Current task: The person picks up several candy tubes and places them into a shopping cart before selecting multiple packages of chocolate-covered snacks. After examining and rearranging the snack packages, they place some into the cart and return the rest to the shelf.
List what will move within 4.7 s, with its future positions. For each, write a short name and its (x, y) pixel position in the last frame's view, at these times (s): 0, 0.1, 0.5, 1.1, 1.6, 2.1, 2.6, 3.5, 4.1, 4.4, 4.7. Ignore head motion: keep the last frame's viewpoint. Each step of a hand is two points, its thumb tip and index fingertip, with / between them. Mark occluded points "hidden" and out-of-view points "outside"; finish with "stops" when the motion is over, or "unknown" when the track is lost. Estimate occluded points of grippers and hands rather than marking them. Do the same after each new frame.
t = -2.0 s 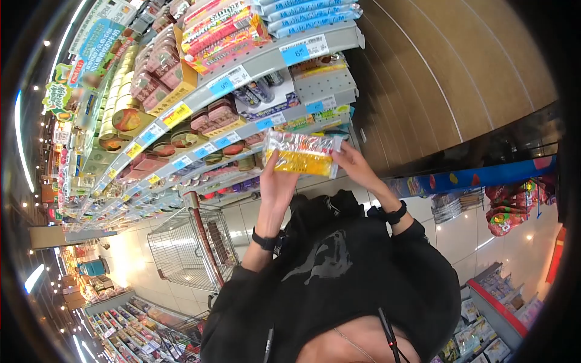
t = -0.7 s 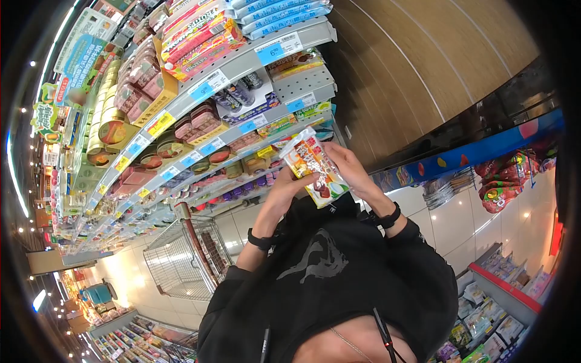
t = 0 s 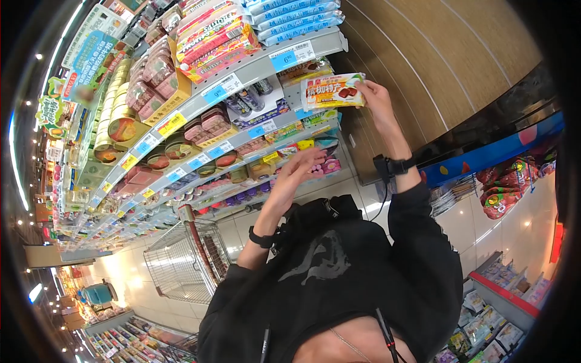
yellow and white coconut snack pack: (333, 92) (322, 91) (320, 89) (314, 89) stops
yellow and white coconut snack pack: hidden hidden hidden hidden hidden hidden (192, 285) (229, 266) (219, 266) (190, 259) (168, 272)
left hand: (310, 159)/(319, 150) (306, 167)/(315, 160) (294, 177)/(304, 173) (308, 179)/(318, 178) (261, 198)/(268, 192) (193, 298)/(197, 294) (179, 291)/(183, 292) (227, 264)/(225, 267) (221, 265)/(220, 267) (189, 258)/(190, 257) (164, 270)/(168, 266)
right hand: (357, 82)/(352, 87) (345, 78)/(341, 82) (334, 97)/(340, 79) (325, 102)/(336, 82) (334, 100)/(342, 81) (287, 216)/(278, 207) (197, 259)/(191, 257) (192, 251)/(190, 250) (190, 253)/(189, 252) (189, 256)/(187, 254) (185, 252)/(183, 248)

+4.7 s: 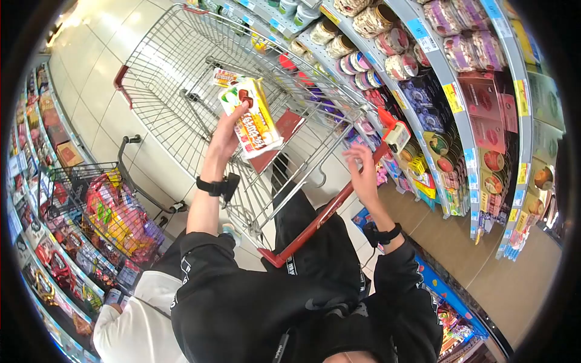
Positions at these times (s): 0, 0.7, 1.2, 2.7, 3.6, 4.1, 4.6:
yellow and white coconut snack pack: (249, 116) (362, 254) (442, 249) (491, 228) stops
yellow and white coconut snack pack: (263, 113) (368, 297) (402, 267) (439, 263) (465, 288) (487, 252) (487, 250)
left hand: (245, 104)/(250, 101) (366, 255)/(364, 240) (402, 252)/(400, 243) (445, 254)/(443, 246) (465, 269)/(464, 260) (449, 259)/(447, 252) (446, 258)/(443, 254)
right hand: (350, 159)/(352, 150) (378, 254)/(374, 233) (452, 259)/(450, 252) (488, 239)/(491, 240) (462, 278)/(461, 272) (482, 244)/(484, 240) (477, 240)/(486, 241)

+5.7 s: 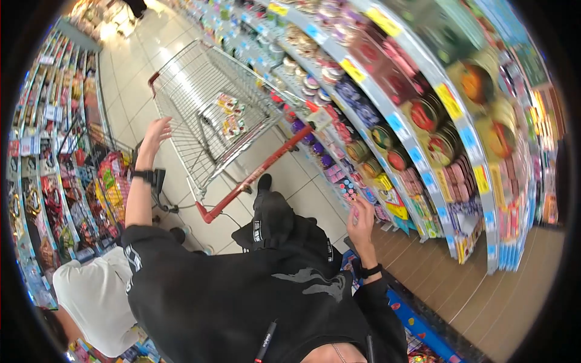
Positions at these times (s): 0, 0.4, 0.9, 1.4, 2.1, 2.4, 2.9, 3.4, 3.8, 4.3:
yellow and white coconut snack pack: (231, 127) (231, 127) (230, 121) (233, 125) (242, 129) (235, 123) (217, 115) (363, 223) (412, 264) (455, 276)
yellow and white coconut snack pack: (240, 125) (240, 125) (240, 125) (242, 125) (246, 134) (237, 131) (219, 130) (355, 238) (392, 260) (405, 231)
left hand: (169, 116)/(169, 121) (217, 112)/(210, 118) (233, 128)/(225, 124) (236, 132)/(226, 128) (243, 135)/(238, 133) (237, 127)/(233, 126) (217, 124)/(211, 114) (360, 236)/(357, 221) (400, 266)/(405, 248) (403, 234)/(411, 218)
right hand: (355, 209)/(357, 201) (268, 123)/(268, 117) (275, 126)/(274, 120) (277, 126)/(275, 121) (280, 129)/(279, 124) (279, 124)/(278, 121) (300, 154)/(300, 147) (370, 241)/(375, 232) (406, 278)/(408, 271) (451, 290)/(454, 286)

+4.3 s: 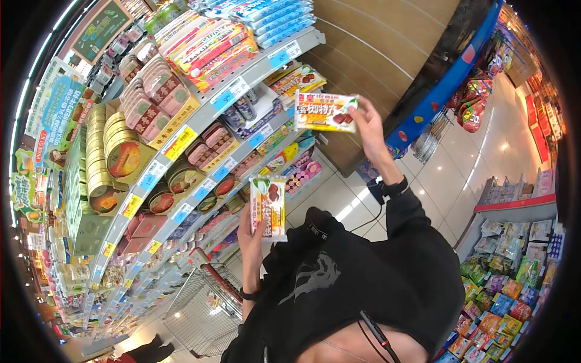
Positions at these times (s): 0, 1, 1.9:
yellow and white coconut snack pack: (326, 112) (288, 67) (294, 63)
yellow and white coconut snack pack: (268, 208) (294, 185) (306, 138)
left hand: (265, 221)/(252, 204) (291, 192)/(280, 183) (307, 148)/(289, 137)
right hand: (351, 108)/(349, 98) (300, 68)/(294, 46) (328, 101)/(321, 104)

